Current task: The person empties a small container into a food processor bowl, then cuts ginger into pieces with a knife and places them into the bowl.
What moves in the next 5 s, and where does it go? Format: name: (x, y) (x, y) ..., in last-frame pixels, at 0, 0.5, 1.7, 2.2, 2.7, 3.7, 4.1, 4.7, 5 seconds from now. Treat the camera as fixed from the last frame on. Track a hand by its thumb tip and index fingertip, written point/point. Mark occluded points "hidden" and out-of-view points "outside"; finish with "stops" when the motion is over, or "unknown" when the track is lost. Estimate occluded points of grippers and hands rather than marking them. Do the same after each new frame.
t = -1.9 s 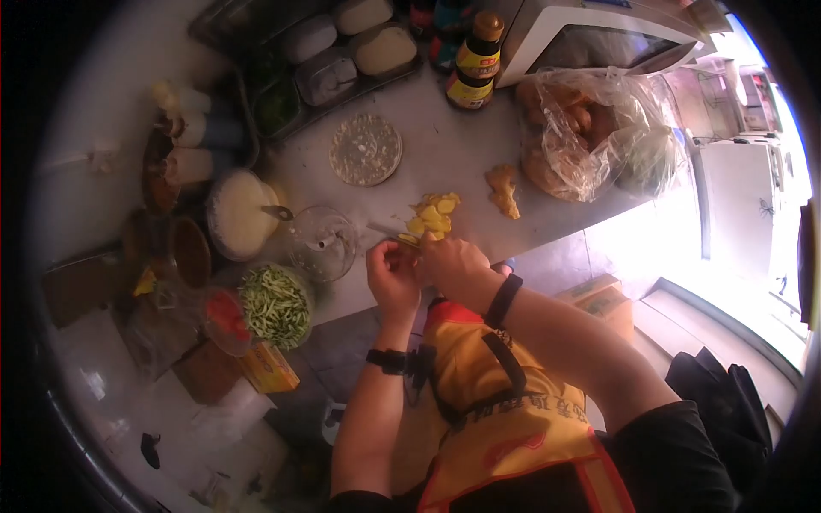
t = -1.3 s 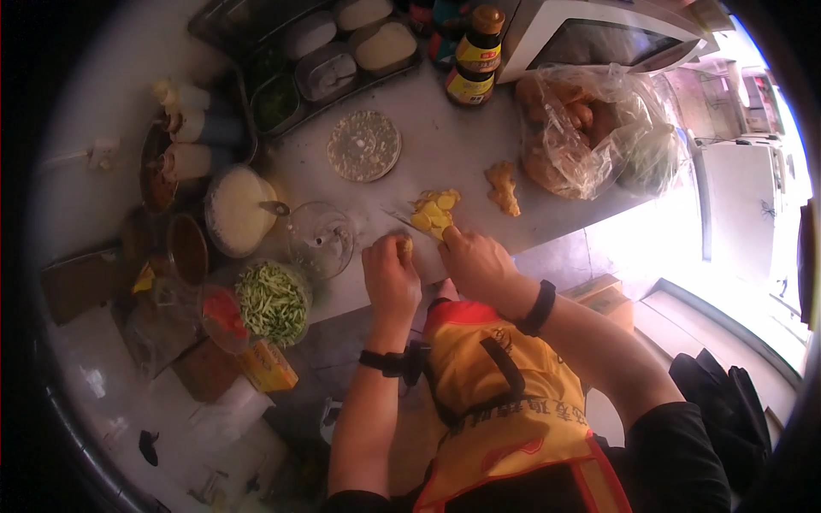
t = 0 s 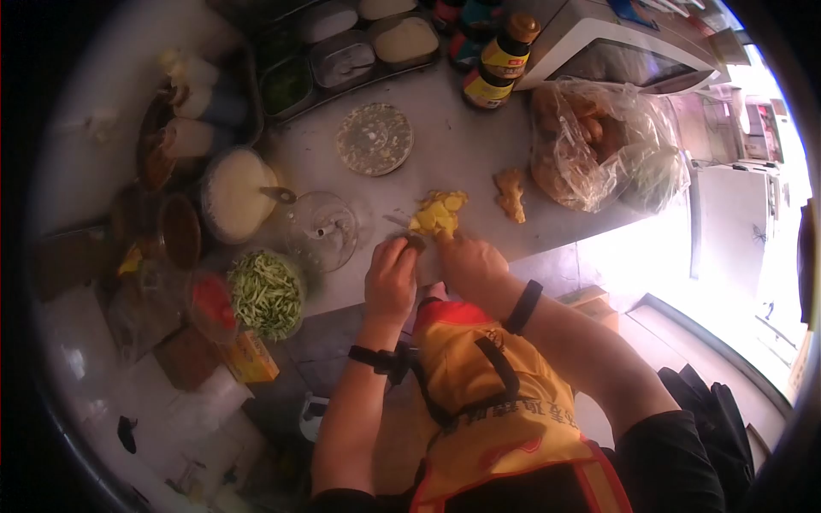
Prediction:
left hand: (416, 257)/(416, 250) (414, 254)/(409, 250) (411, 255)/(406, 252) (410, 252)/(404, 253) (409, 253)/(405, 252) (409, 251)/(406, 250) (410, 245)/(406, 242) (409, 243)/(405, 243) (412, 238)/(408, 237)
right hand: (450, 258)/(450, 249) (459, 265)/(459, 253) (451, 274)/(449, 256) (449, 284)/(454, 259) (457, 273)/(458, 258) (451, 283)/(453, 264) (450, 269)/(452, 257) (459, 270)/(457, 255) (458, 268)/(456, 255)

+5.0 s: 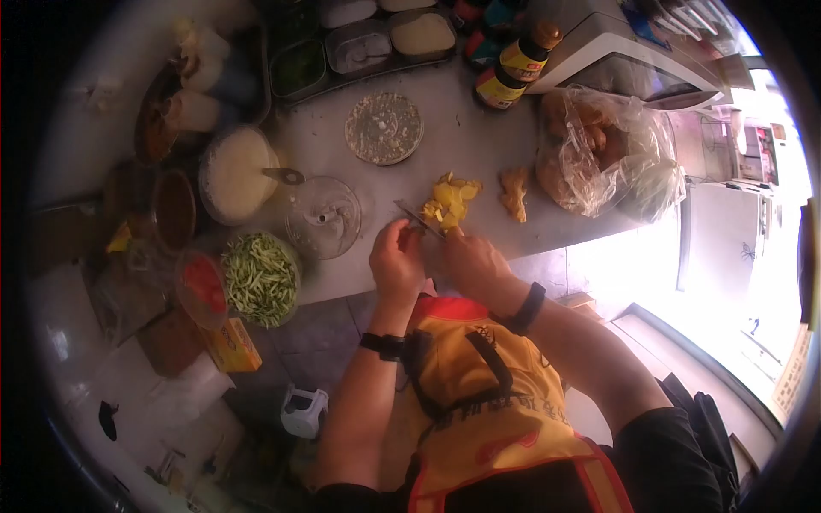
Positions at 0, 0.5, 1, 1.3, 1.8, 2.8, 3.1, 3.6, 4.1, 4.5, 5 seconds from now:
small kitchen knife: (425, 223) (428, 230) (421, 229) (460, 220) (462, 234) (457, 246) (480, 230) (467, 240) (459, 238) (488, 212) (463, 209)
left hand: (415, 230)/(410, 229) (406, 227)/(407, 228) (412, 231)/(408, 231) (423, 208)/(424, 188) (411, 238)/(402, 235) (428, 245)/(421, 238) (452, 238)/(449, 227) (453, 247)/(452, 239) (453, 239)/(454, 231) (458, 197)/(458, 179) (448, 212)/(445, 201)
right hand: (458, 263)/(457, 250) (456, 270)/(462, 251) (450, 264)/(453, 248) (472, 261)/(477, 250) (476, 264)/(485, 264) (460, 280)/(468, 270) (487, 263)/(494, 256) (486, 279)/(496, 268) (475, 274)/(486, 262) (492, 260)/(502, 247) (483, 255)/(490, 241)

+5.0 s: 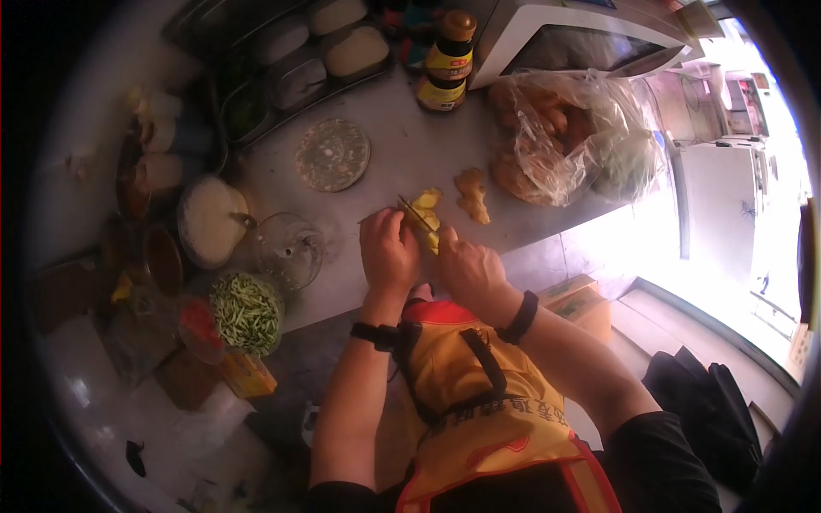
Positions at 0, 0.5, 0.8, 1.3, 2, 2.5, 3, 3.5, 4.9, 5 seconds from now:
small kitchen knife: (422, 221) (419, 219) (438, 203) (428, 206) (430, 215) (469, 219) (459, 237) hidden (437, 205) (419, 211)
pile of yellow ginger slices: (421, 215) (422, 210) (428, 215) (429, 214) (429, 226) (412, 231) (408, 224) (408, 206) (294, 243) (294, 243)
left hand: (407, 226)/(402, 216) (408, 224)/(404, 216) (417, 216)/(416, 199) (420, 215)/(419, 210) (422, 227)/(419, 216) (411, 263)/(379, 235) (431, 241)/(404, 203) (406, 217)/(404, 211) (399, 249)/(372, 227) (404, 237)/(379, 212)
right hand: (449, 264)/(455, 249) (449, 257)/(452, 245) (459, 253)/(463, 240) (449, 243)/(456, 234) (450, 259)/(454, 250) (462, 252)/(474, 213) (472, 265)/(472, 251) (428, 278)/(431, 273) (447, 249)/(456, 230) (444, 256)/(446, 228)

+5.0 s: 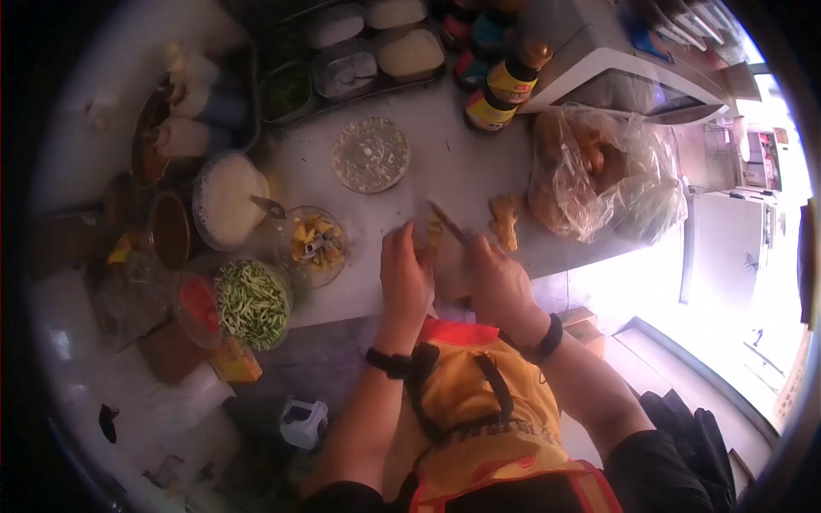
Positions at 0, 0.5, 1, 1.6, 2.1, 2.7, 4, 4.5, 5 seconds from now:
small kitchen knife: (452, 227) (433, 240) (334, 264) (405, 260) (544, 251) hidden (454, 244) stops
knobby ginger root: (504, 221) (504, 221) (504, 221) (504, 221) (500, 238) (455, 248) (449, 251) (444, 255) (443, 256)
left hand: (431, 251)/(411, 222) (422, 238)/(413, 219) (311, 252)/(308, 231) (334, 260)/(329, 247) (504, 246)/(514, 227) (459, 266)/(461, 251) (456, 255)/(454, 248) (456, 266)/(452, 254) (447, 268)/(450, 257)
right hand: (469, 276)/(476, 249) (450, 284)/(453, 280) (361, 300)/(367, 288) (422, 302)/(427, 283) (551, 289)/(558, 275) (499, 286)/(501, 271) (485, 280)/(486, 266) (484, 280)/(484, 264) (484, 285)/(485, 271)

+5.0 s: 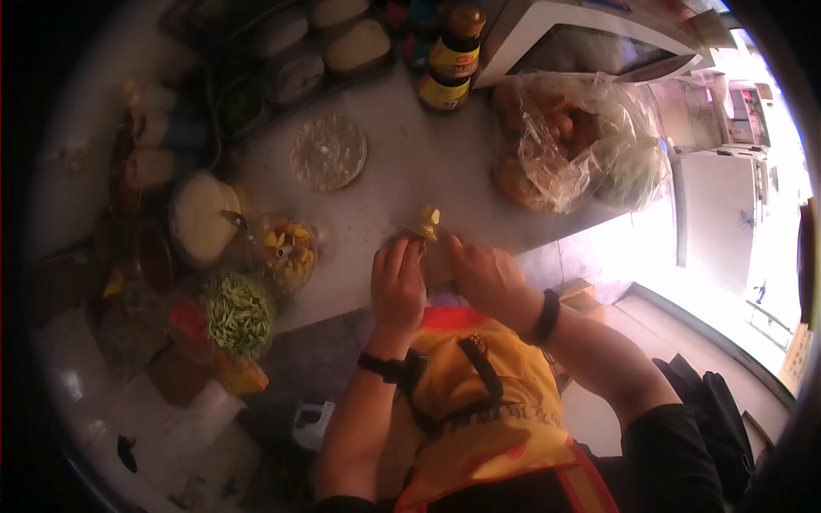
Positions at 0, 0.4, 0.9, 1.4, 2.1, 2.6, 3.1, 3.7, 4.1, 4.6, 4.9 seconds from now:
small kitchen knife: (421, 235) (417, 244) (413, 245) (414, 243) (417, 247) (410, 234) (410, 242) (398, 240) (405, 245) (400, 246) (393, 248)
knobby ginger root: (414, 244) (409, 245) (409, 247) (409, 249) (408, 250) (407, 252) (405, 254) (402, 253) stops
left hand: (418, 256)/(418, 244) (411, 265)/(416, 248) (414, 257)/(416, 247) (407, 266)/(412, 252) (413, 256)/(411, 252) (406, 259)/(406, 249) (419, 263)/(409, 252) (408, 265)/(406, 255) (401, 268)/(403, 259) stops
right hand: (458, 269)/(458, 254) (464, 271)/(459, 255) (455, 274)/(453, 260) (450, 269)/(450, 257) (457, 278)/(459, 264) (449, 266)/(448, 250) (445, 273)/(446, 259) (436, 270)/(437, 259) (445, 275)/(445, 265) (439, 278)/(438, 265) (429, 272)/(429, 261)

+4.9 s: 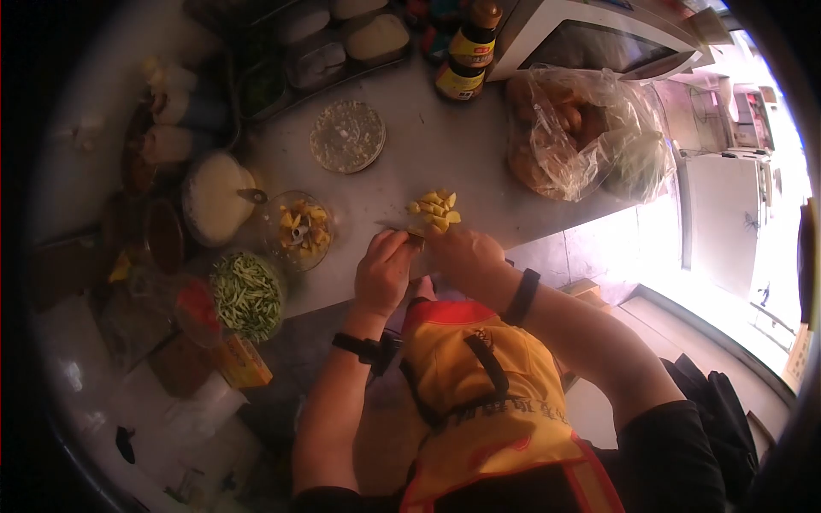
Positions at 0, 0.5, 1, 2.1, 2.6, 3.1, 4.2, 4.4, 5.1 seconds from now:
knobby ginger root: (412, 240) (412, 244) (411, 239) (403, 240) (402, 240) (402, 243) (398, 241) stops
left hand: (412, 251)/(414, 243) (415, 245)/(411, 243) (414, 246)/(410, 241) (408, 245)/(404, 239) (404, 247)/(404, 242) (404, 251)/(404, 246) (403, 241)/(398, 238) (391, 239)/(388, 236) (389, 245)/(387, 239)
right hand: (444, 255)/(443, 245) (453, 265)/(451, 245) (452, 259)/(449, 245) (450, 256)/(445, 232) (438, 262)/(437, 245) (435, 271)/(436, 250) (442, 269)/(440, 246) (441, 271)/(440, 250) (429, 263)/(428, 250)

